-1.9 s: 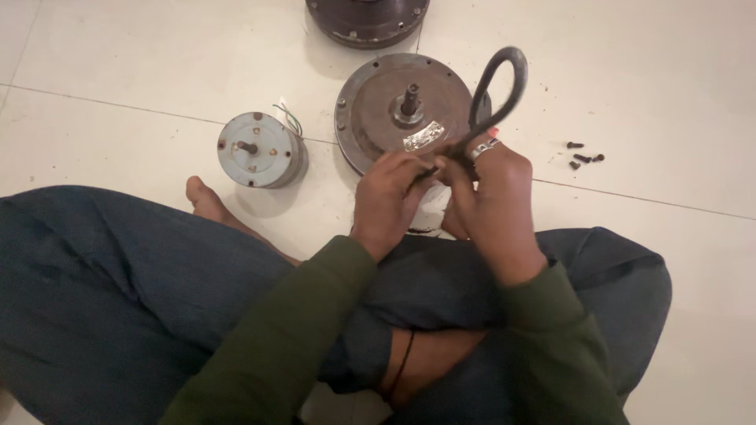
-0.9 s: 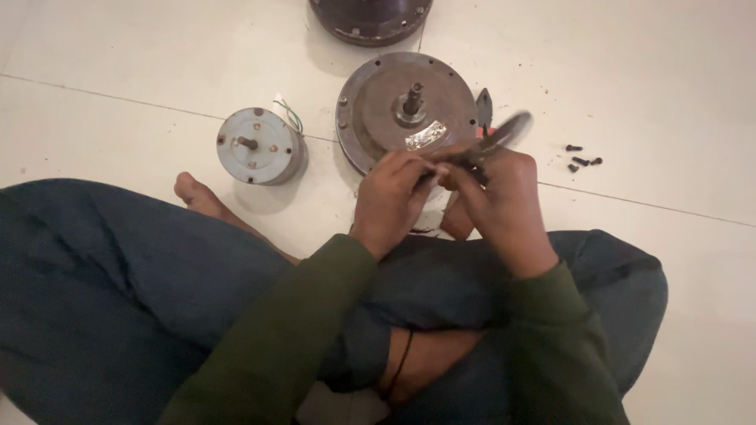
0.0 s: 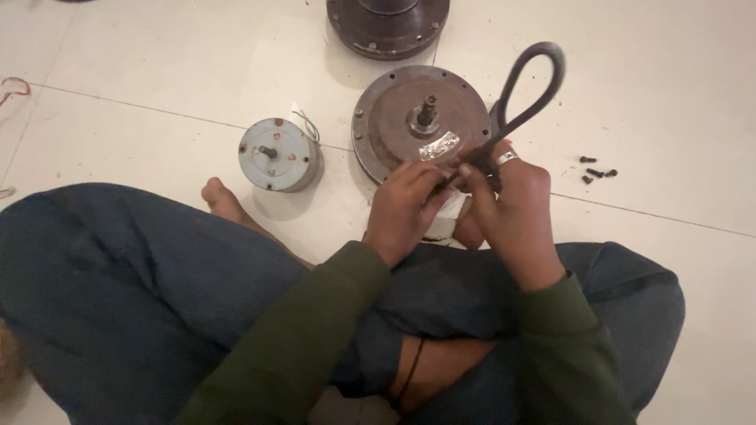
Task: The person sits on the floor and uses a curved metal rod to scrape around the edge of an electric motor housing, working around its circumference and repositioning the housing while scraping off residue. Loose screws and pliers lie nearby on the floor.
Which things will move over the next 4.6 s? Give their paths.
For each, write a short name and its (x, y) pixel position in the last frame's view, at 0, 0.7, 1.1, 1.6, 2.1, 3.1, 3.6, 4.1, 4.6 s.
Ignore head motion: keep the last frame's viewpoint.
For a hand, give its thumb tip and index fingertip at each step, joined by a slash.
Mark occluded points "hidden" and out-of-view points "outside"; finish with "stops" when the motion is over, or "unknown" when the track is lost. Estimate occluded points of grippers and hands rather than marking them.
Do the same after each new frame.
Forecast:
metal rod with looped handle: (499, 136) (509, 128) (519, 129) (506, 163) (464, 148) (538, 146) (534, 149) (516, 131) (521, 107)
right hand: (466, 165)/(470, 154) (460, 162)/(469, 159) (462, 161)/(469, 155) (451, 177)/(456, 171) (437, 168)/(456, 166) (471, 168)/(476, 164) (464, 167)/(474, 169) (459, 164)/(470, 159) (466, 148)/(484, 146)

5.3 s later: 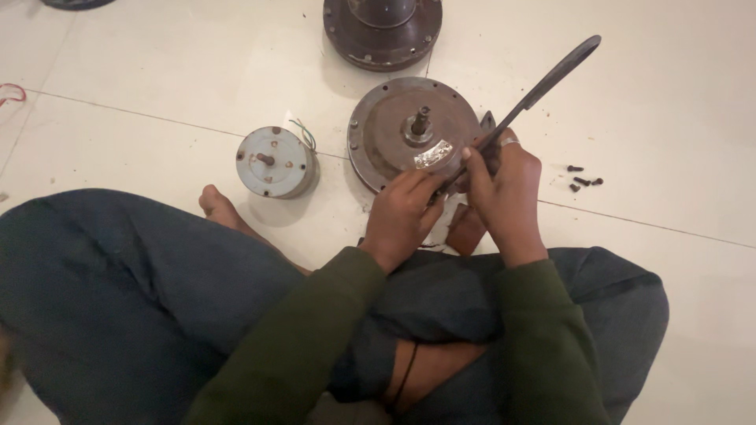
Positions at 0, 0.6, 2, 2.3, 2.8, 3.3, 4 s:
metal rod with looped handle: (510, 118) (492, 133) (513, 147) (509, 152) (501, 142) (494, 160) (564, 122)
left hand: (441, 201)/(445, 177) (439, 198)/(440, 177) (444, 202)/(447, 182) (440, 202)/(441, 183) (444, 204)/(443, 179) (440, 199)/(440, 182) (432, 202)/(422, 194)
right hand: (466, 150)/(477, 149) (453, 167)/(468, 164) (461, 172)/(470, 169) (460, 175)/(465, 171) (448, 171)/(467, 170) (455, 188)/(450, 171) (522, 143)/(522, 149)

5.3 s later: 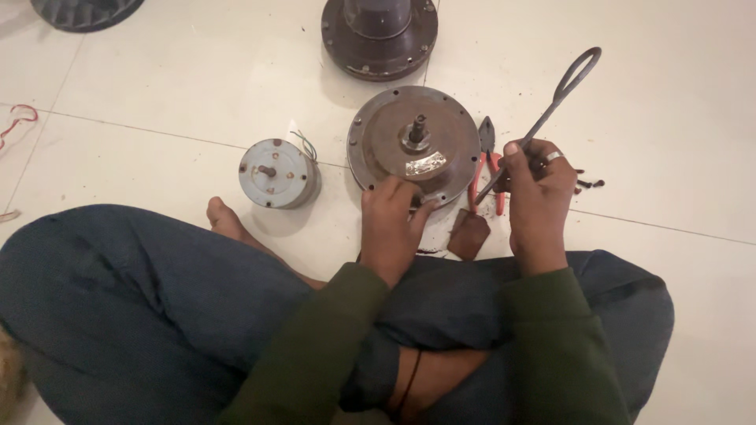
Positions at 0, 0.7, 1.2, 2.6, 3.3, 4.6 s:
metal rod with looped handle: (542, 120) (495, 152) (486, 156) (467, 136) stops
left hand: (436, 210)/(423, 200) (427, 209)/(418, 203) (428, 209)/(416, 205) (387, 202)/(367, 127) (387, 214)/(363, 137) (390, 213)/(363, 139)
right hand: (513, 145)/(510, 149) (489, 170)/(490, 175) (484, 171)/(485, 180) (417, 202)/(411, 179) (411, 209)/(418, 176) (411, 208)/(430, 194)

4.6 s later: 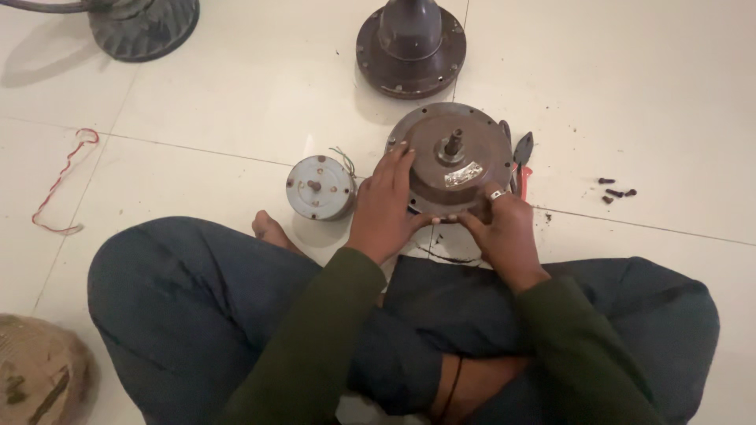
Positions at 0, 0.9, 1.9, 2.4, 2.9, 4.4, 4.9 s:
right hand: (456, 217)/(474, 203) (461, 214)/(469, 194) (454, 218)/(469, 193) (466, 214)/(473, 196) (464, 214)/(469, 199) (460, 198)/(472, 187) (472, 216)/(471, 205)

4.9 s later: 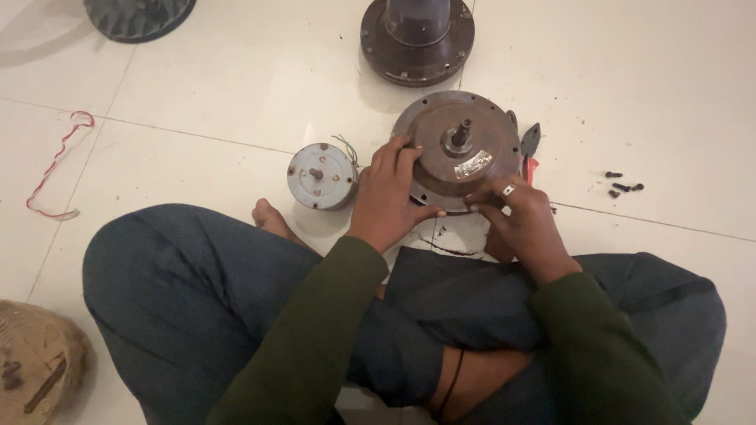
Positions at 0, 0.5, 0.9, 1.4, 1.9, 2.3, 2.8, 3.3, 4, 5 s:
left hand: (440, 215)/(418, 150) (442, 214)/(419, 150) (442, 215)/(419, 150) (444, 216)/(419, 150) (445, 214)/(419, 151) (441, 216)/(420, 153) (443, 214)/(419, 153) (443, 214)/(421, 152) (451, 211)/(424, 154) (455, 212)/(425, 157)
right hand: (477, 209)/(476, 197) (479, 207)/(496, 187) (478, 206)/(479, 192) (479, 208)/(502, 190) (475, 200)/(490, 187) (497, 211)/(502, 188) (479, 199)/(500, 179) (493, 204)/(503, 181) (488, 190)/(513, 180) (492, 187)/(518, 177)

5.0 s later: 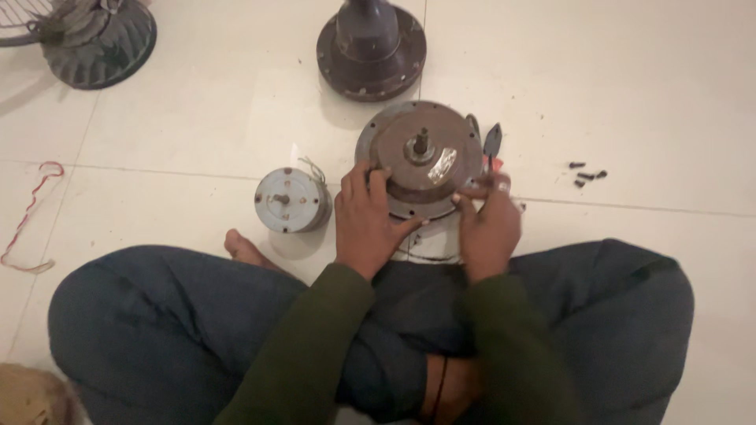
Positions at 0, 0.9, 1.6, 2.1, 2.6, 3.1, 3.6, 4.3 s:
metal rod with looped handle: (476, 132) (476, 132) (476, 132) (476, 132) (476, 132) (476, 132) (476, 132) (481, 163)
left hand: (425, 223)/(388, 173) (421, 221)/(386, 170) (416, 223)/(383, 170) (414, 219)/(348, 162) (360, 161)/(355, 141) (362, 161)/(358, 158) (361, 162)/(359, 153) (371, 176)/(366, 172)
right hand: (458, 195)/(481, 182) (461, 200)/(463, 191) (456, 204)/(456, 190) (454, 203)/(476, 186) (449, 215)/(459, 192) (449, 203)/(463, 191) (468, 194)/(476, 185) (480, 193)/(493, 196)

